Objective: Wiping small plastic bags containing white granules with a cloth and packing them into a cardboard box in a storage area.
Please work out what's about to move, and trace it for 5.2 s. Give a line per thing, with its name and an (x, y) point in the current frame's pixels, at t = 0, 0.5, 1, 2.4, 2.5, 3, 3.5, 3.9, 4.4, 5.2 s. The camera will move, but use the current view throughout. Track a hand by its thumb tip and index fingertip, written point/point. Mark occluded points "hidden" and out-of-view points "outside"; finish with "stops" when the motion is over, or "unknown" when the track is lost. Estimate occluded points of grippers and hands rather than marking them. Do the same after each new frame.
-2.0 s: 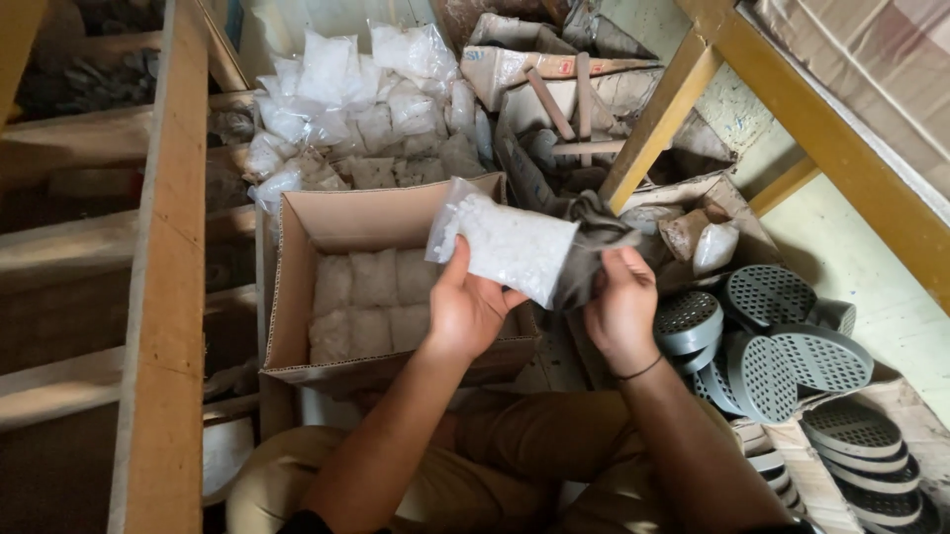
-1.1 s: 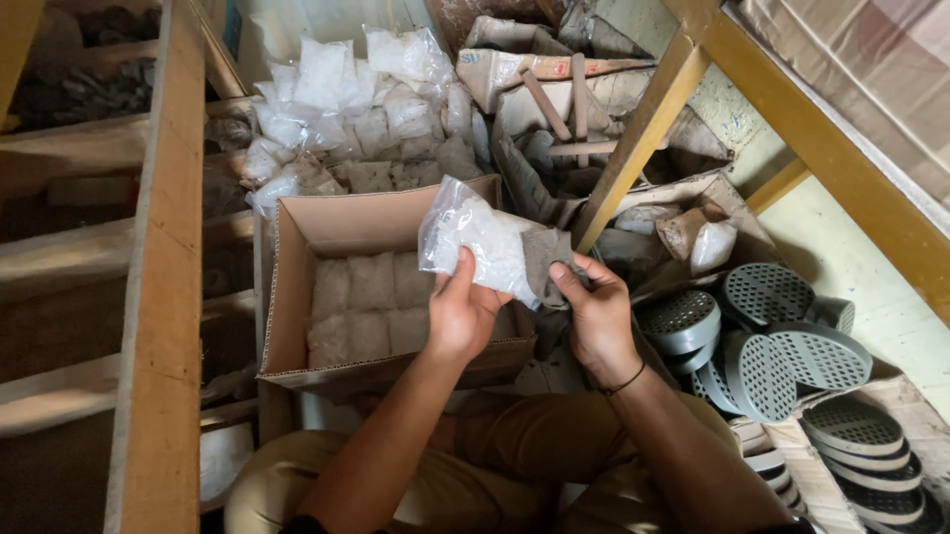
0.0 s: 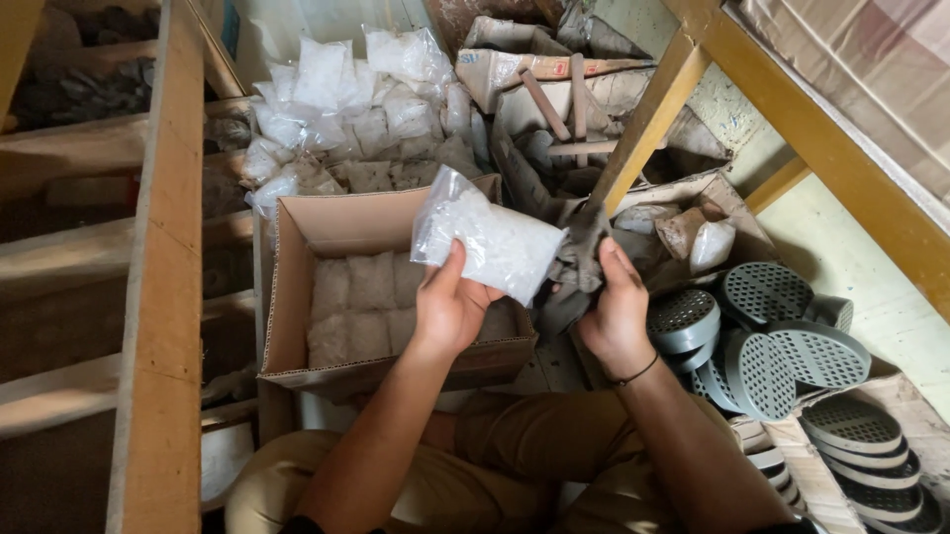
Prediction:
clear plastic bag of white granules: (487, 237) (497, 245) (488, 239) (494, 242) (490, 243) (487, 243) (497, 246) (512, 255) (550, 270) (493, 263)
gray wiping cloth: (576, 267) (566, 290) (553, 287) (536, 306) (535, 309) (578, 257) (527, 265) (557, 270) (597, 282) (515, 292)
left hand: (452, 241)/(464, 219) (469, 246)/(475, 232) (453, 242)/(463, 215) (460, 246)/(461, 217) (454, 245)/(455, 219) (475, 243)/(475, 231) (492, 264)/(505, 255) (537, 262)/(513, 224) (512, 265)/(465, 198) (481, 236)/(496, 245)
right hand: (605, 243)/(590, 238) (566, 256)/(564, 266) (536, 262)/(539, 275) (516, 286)/(516, 293) (516, 290)/(519, 301) (571, 264)/(570, 256) (528, 297)/(518, 256) (512, 321)/(537, 260) (580, 274)/(549, 270) (491, 328)/(502, 288)

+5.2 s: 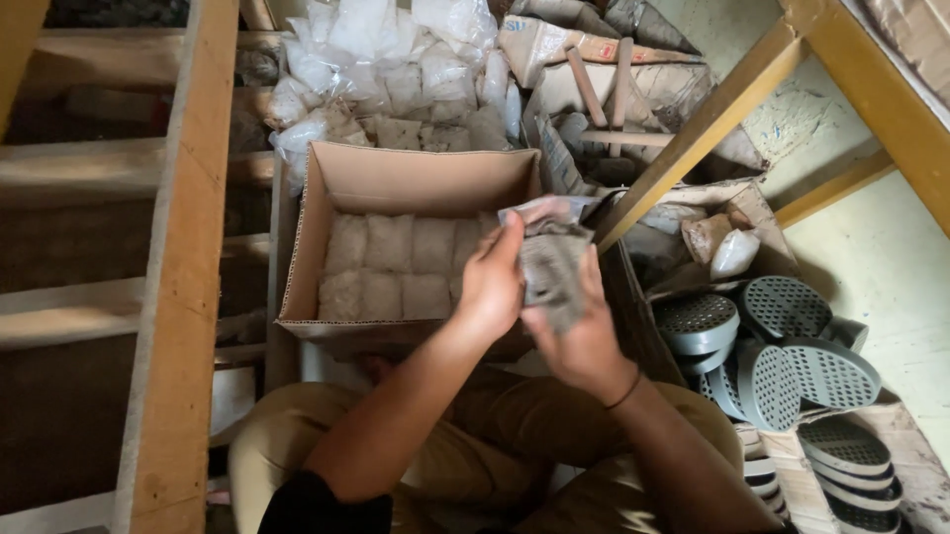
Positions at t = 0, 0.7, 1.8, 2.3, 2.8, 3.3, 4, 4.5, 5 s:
clear plastic bag of white granules: (537, 237) (537, 230) (538, 259) (545, 260) (544, 263) (542, 246) (564, 225) (534, 243) (537, 257)
gray wiping cloth: (554, 270) (550, 260) (583, 244) (587, 249) (590, 247) (565, 266) (549, 262) (560, 265) (593, 255)
left hand: (532, 207)/(540, 219) (546, 196)/(558, 201) (545, 193)/(565, 203) (551, 207)/(569, 193) (533, 221)/(564, 192) (523, 222)/(558, 197) (533, 207)/(560, 196) (494, 203)/(523, 176) (479, 197)/(510, 170)
right hand: (524, 303)/(541, 264) (513, 303)/(533, 249) (545, 283)/(575, 231) (561, 287)/(579, 242) (560, 271)/(599, 218) (530, 301)/(554, 243) (516, 285)/(552, 228) (539, 290)/(548, 282) (576, 273)/(567, 285)

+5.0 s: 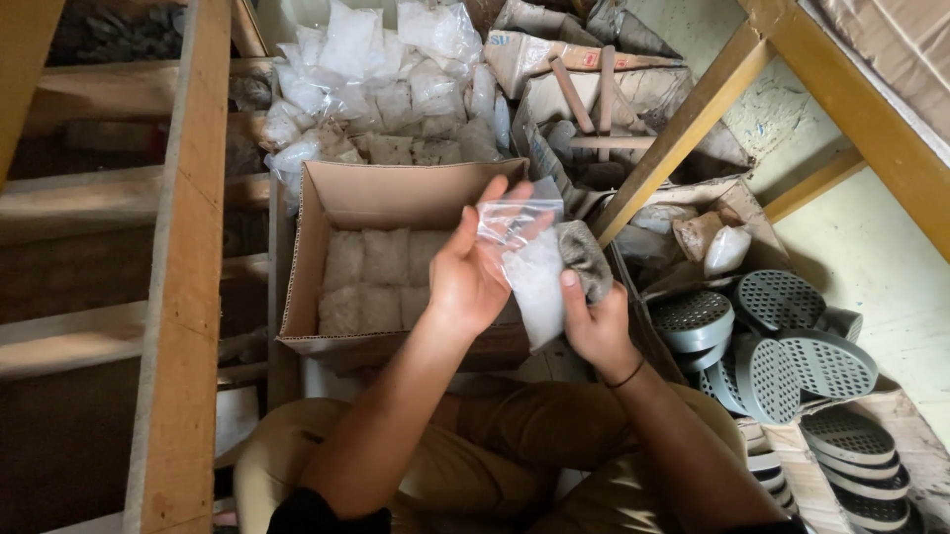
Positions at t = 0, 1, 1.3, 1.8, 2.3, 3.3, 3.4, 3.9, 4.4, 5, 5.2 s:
clear plastic bag of white granules: (530, 264) (533, 240) (521, 233) (480, 209) (489, 213) (486, 213) (498, 221) (529, 239) (494, 219) (486, 212) (483, 208)
gray wiping cloth: (585, 260) (613, 274) (625, 271) (539, 271) (548, 272) (564, 263) (573, 259) (585, 249) (585, 270) (564, 279) (538, 319)
left hand: (469, 208)/(499, 181) (539, 240)/(541, 226) (519, 222)/(513, 226) (457, 191)/(493, 197) (470, 197)/(514, 203) (456, 196)/(500, 193) (478, 205)/(515, 205) (523, 232)/(542, 235) (461, 205)/(497, 194) (444, 205)/(491, 191) (437, 204)/(479, 190)
right hand: (569, 277)/(562, 290) (571, 261)/(586, 282) (607, 245)/(614, 274) (517, 313)/(516, 282) (530, 306)/(531, 282) (541, 295)/(550, 251) (547, 281)/(561, 240) (563, 270)/(571, 229) (564, 283)/(566, 253) (541, 304)/(545, 278) (515, 334)/(520, 313)

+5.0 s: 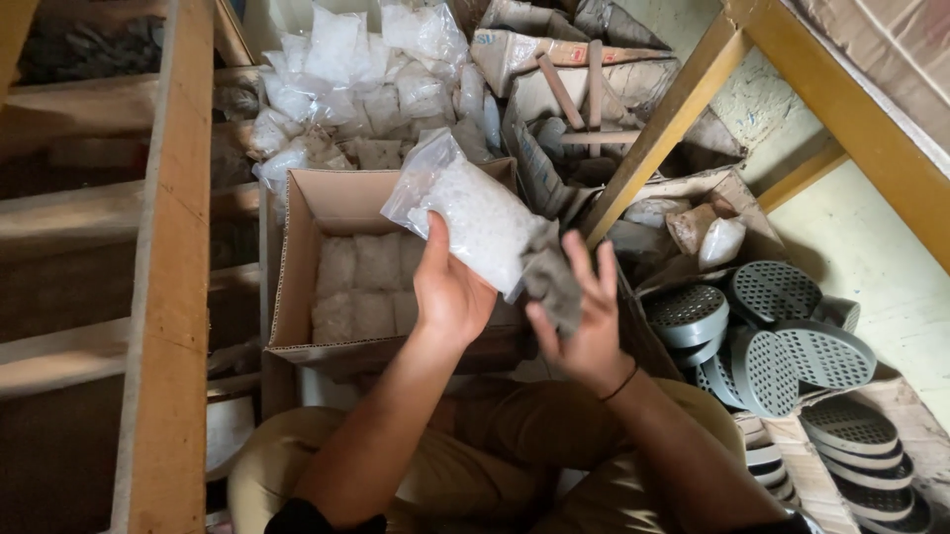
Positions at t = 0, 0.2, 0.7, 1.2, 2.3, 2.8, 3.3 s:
clear plastic bag of white granules: (469, 214) (466, 210) (501, 231) (496, 243) (509, 246) (501, 244) (486, 231)
gray wiping cloth: (551, 279) (526, 320) (586, 281) (571, 302) (562, 260) (554, 264) (547, 279)
left hand: (426, 209)/(475, 193) (418, 208)/(463, 191) (471, 205)/(511, 195) (501, 220)/(486, 222) (475, 230)/(513, 185) (467, 222)/(500, 179) (436, 205)/(475, 163)
right hand: (529, 304)/(532, 278) (504, 335)/(508, 314) (562, 259)/(565, 254) (545, 294)/(563, 287) (542, 286)/(545, 238) (532, 297)/(535, 250) (527, 311)/(527, 271)

